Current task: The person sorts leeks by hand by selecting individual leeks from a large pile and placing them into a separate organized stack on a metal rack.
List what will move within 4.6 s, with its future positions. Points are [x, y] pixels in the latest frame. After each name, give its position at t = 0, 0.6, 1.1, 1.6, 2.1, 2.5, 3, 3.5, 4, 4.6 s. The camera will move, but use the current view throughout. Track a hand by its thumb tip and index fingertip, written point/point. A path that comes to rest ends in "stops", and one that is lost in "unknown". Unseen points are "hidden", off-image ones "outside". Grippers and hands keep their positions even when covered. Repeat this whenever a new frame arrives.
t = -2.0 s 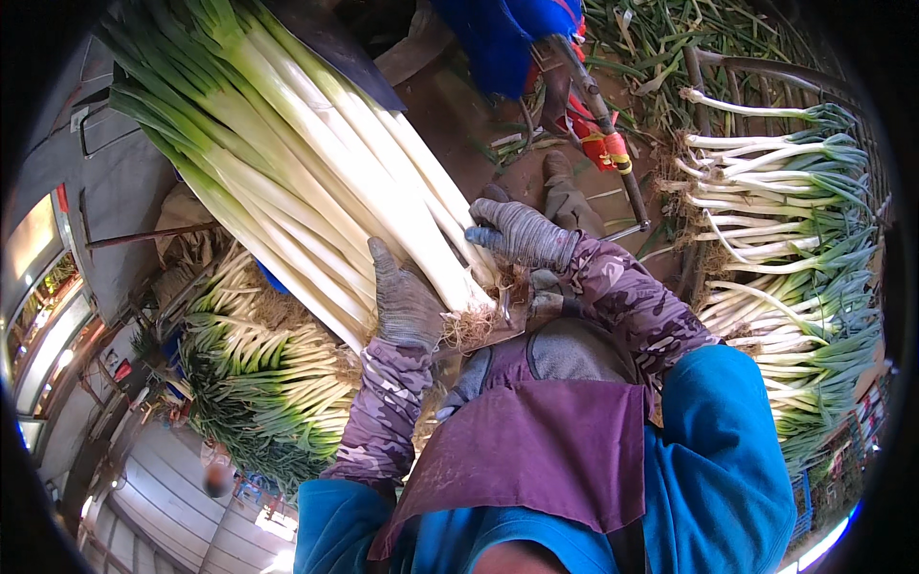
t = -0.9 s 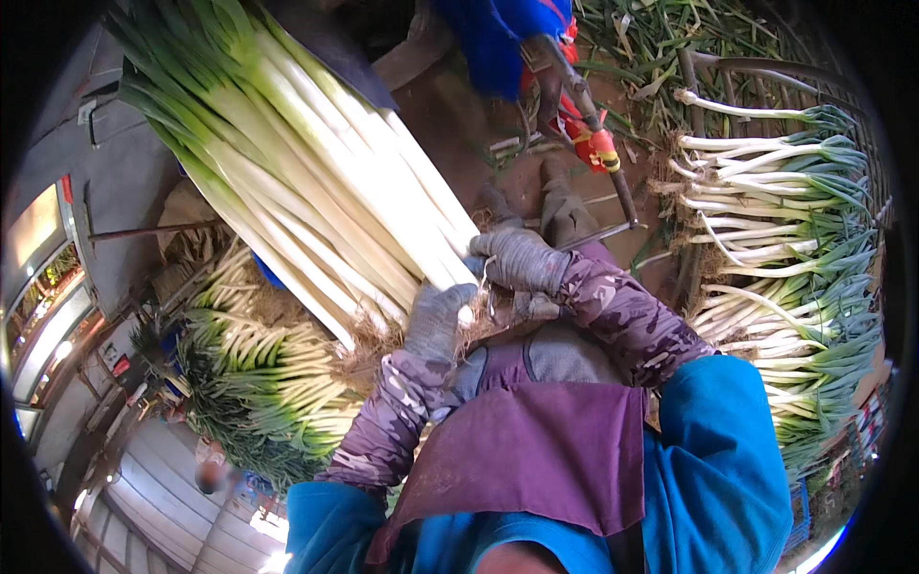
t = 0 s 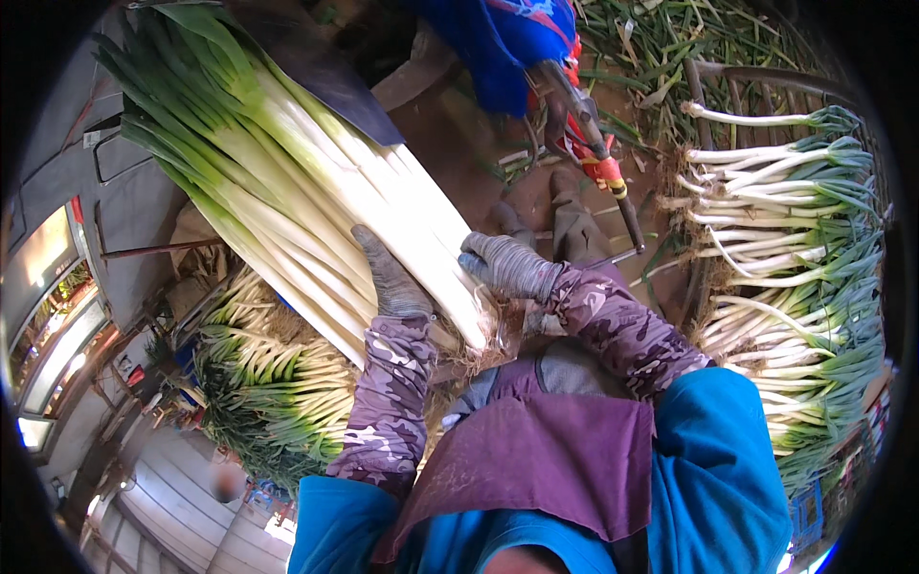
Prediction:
bunch of leeks: [365, 194] [363, 192] [339, 150] [325, 121] [347, 108] [356, 112] [347, 114] [351, 123] [321, 129] hidden
left hand: [351, 229]/[395, 207] [406, 253]/[442, 238] [437, 249]/[459, 239] [488, 237]/[458, 215] [491, 217]/[422, 200] [475, 184]/[403, 153] [329, 171]/[269, 164] [348, 173]/[287, 176] [355, 165]/[304, 171] [388, 175]/[350, 170]
right hand: [464, 261]/[466, 249] [477, 264]/[490, 260] [376, 153]/[370, 134] [289, 100]/[259, 62] [301, 72]/[262, 44] [301, 85]/[254, 52] [303, 82]/[257, 50] [295, 87]/[252, 56] [271, 110]/[235, 88] [299, 126]/[299, 111]

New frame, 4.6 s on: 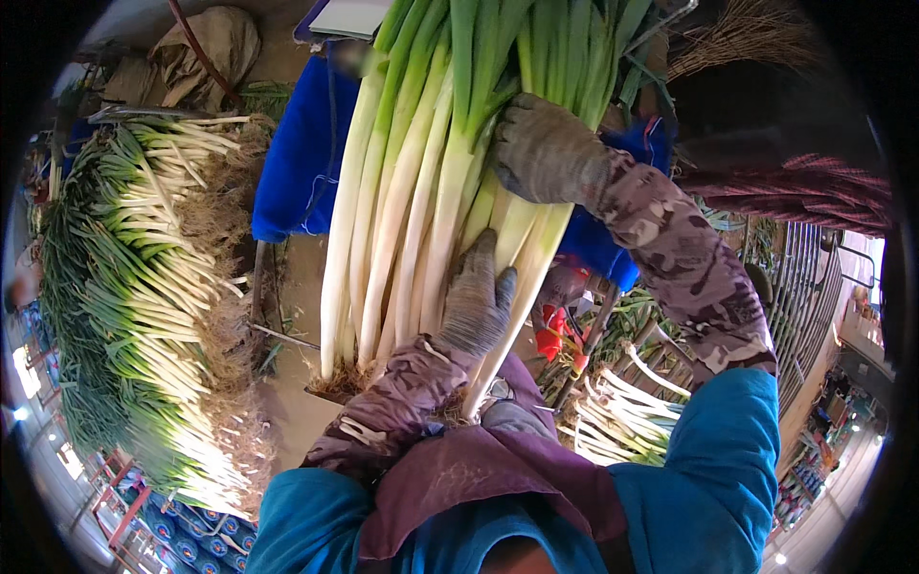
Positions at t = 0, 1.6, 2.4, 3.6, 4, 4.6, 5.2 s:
left hand: [509, 269]/[484, 229] [461, 274]/[419, 224] [473, 305]/[438, 275] [541, 186]/[566, 162] [537, 175]/[560, 146] [489, 222]/[460, 163] [502, 282]/[466, 230]
right hand: [505, 164]/[515, 153] [448, 182]/[460, 172] [454, 174]/[465, 157] [503, 295]/[552, 253] [511, 288]/[547, 250] [472, 360]/[521, 333] [461, 198]/[469, 175]

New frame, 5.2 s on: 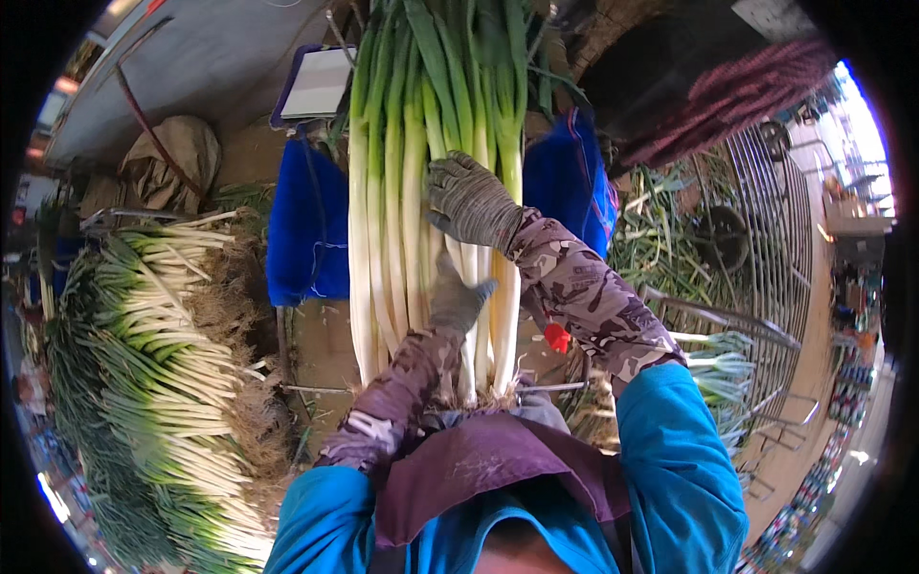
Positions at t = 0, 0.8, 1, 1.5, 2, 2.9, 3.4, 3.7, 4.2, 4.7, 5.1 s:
bunch of leeks: hidden hidden hidden hidden hidden [671, 355] [671, 355] [670, 360] [668, 363] [693, 384] [698, 402]
left hand: [492, 279]/[448, 249] [484, 331]/[453, 316] [480, 340]/[457, 309] [486, 317]/[465, 280] [433, 267]/[418, 229] [409, 241]/[395, 209] [588, 327]/[592, 311] [621, 323]/[628, 305] [628, 365]/[626, 350] [663, 405]/[658, 388] [682, 381]/[662, 383]
right hand: [436, 217]/[437, 198] [444, 199]/[440, 180] [445, 197]/[441, 176] [426, 107]/[428, 72] [422, 138]/[430, 103] [608, 437]/[605, 432] [635, 400]/[631, 400] [647, 372]/[639, 375] [651, 369]/[639, 374] [677, 391]/[662, 391] [693, 434]/[681, 417]

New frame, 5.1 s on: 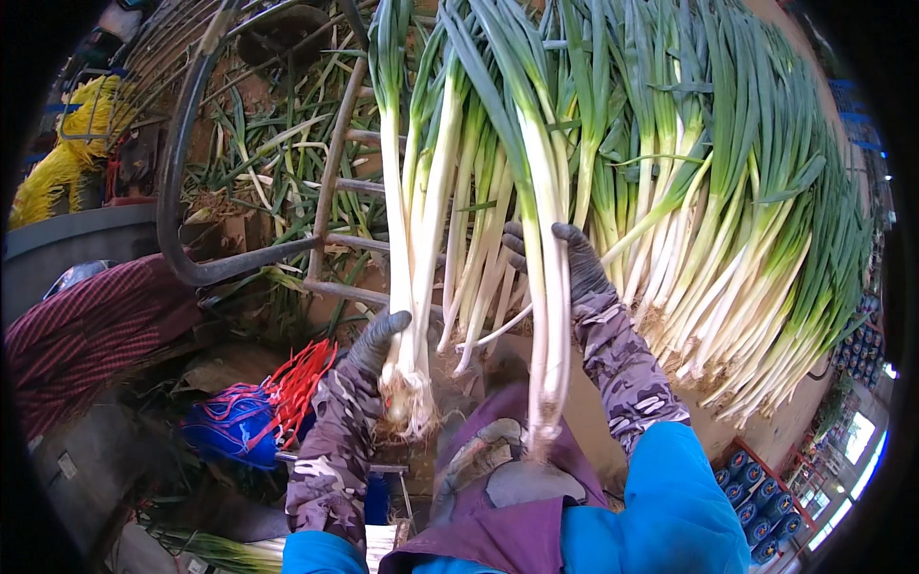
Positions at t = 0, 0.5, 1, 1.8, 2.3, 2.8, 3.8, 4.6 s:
bunch of leeks: [481, 208] [471, 249] [456, 261] [442, 282] [442, 368] outside [270, 550] [283, 554]
left hand: [404, 320]/[426, 312] [452, 410]/[469, 393] [433, 416]/[445, 385] [493, 439]/[468, 387] [473, 478]/[460, 427] outside [355, 567]/[343, 560] [366, 568]/[350, 571]
right hand: [557, 226]/[518, 226] [499, 317]/[489, 317] [494, 334]/[480, 334] [480, 324]/[455, 332] [462, 387]/[440, 373] outside [331, 569]/[312, 551] [341, 557]/[334, 542]

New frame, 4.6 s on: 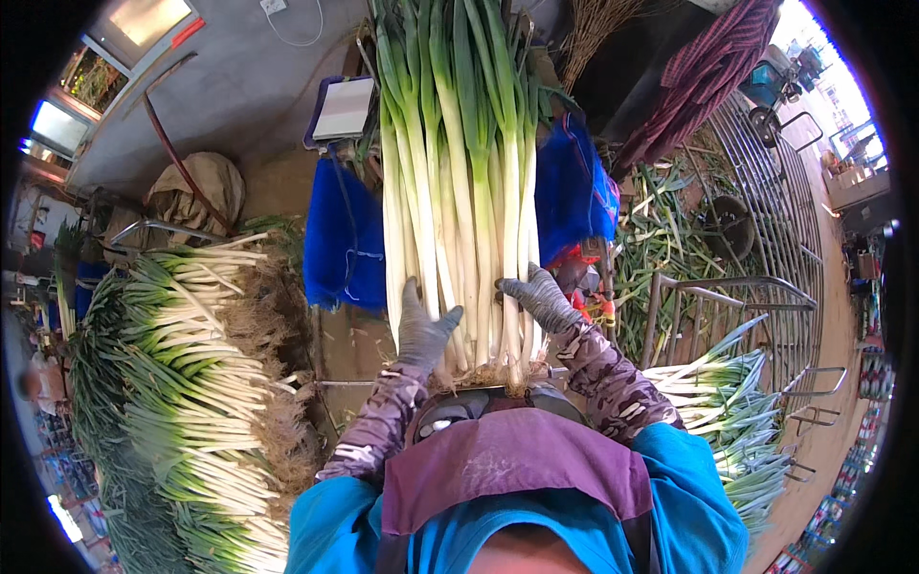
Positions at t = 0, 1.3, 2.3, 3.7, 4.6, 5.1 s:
bunch of leeks: [462, 184] [506, 150] [489, 183] hidden hidden hidden
left hand: [454, 312]/[415, 279] [525, 326]/[485, 286] [508, 179]/[497, 139] [470, 333]/[485, 301] [619, 385]/[626, 369] [625, 393]/[640, 374]
right hand: [501, 285]/[506, 274] [510, 55]/[510, 41] [515, 341]/[531, 300] [491, 354]/[493, 326] [631, 412]/[639, 405] [650, 411]/[651, 411]

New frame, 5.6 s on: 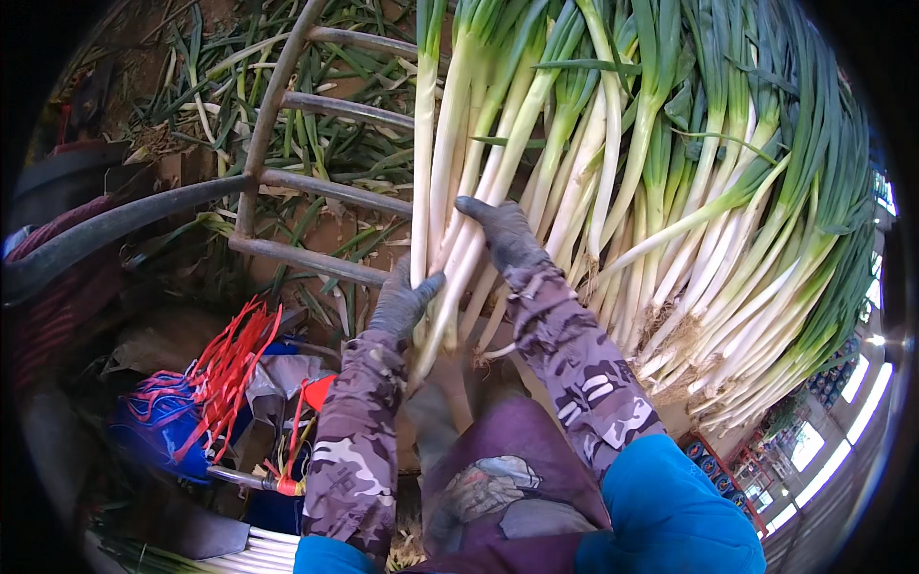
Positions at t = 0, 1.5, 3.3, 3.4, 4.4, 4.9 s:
bunch of leeks: [471, 151] [502, 290] [190, 572] [199, 563] [238, 572] [249, 571]
left hand: [437, 283]/[429, 264] [492, 494]/[437, 431] outside outside outside outside/[310, 570]
right hand: [457, 200]/[462, 208] [502, 373]/[440, 354] outside/[203, 573] outside/[231, 566] outside/[301, 564] outside/[331, 558]

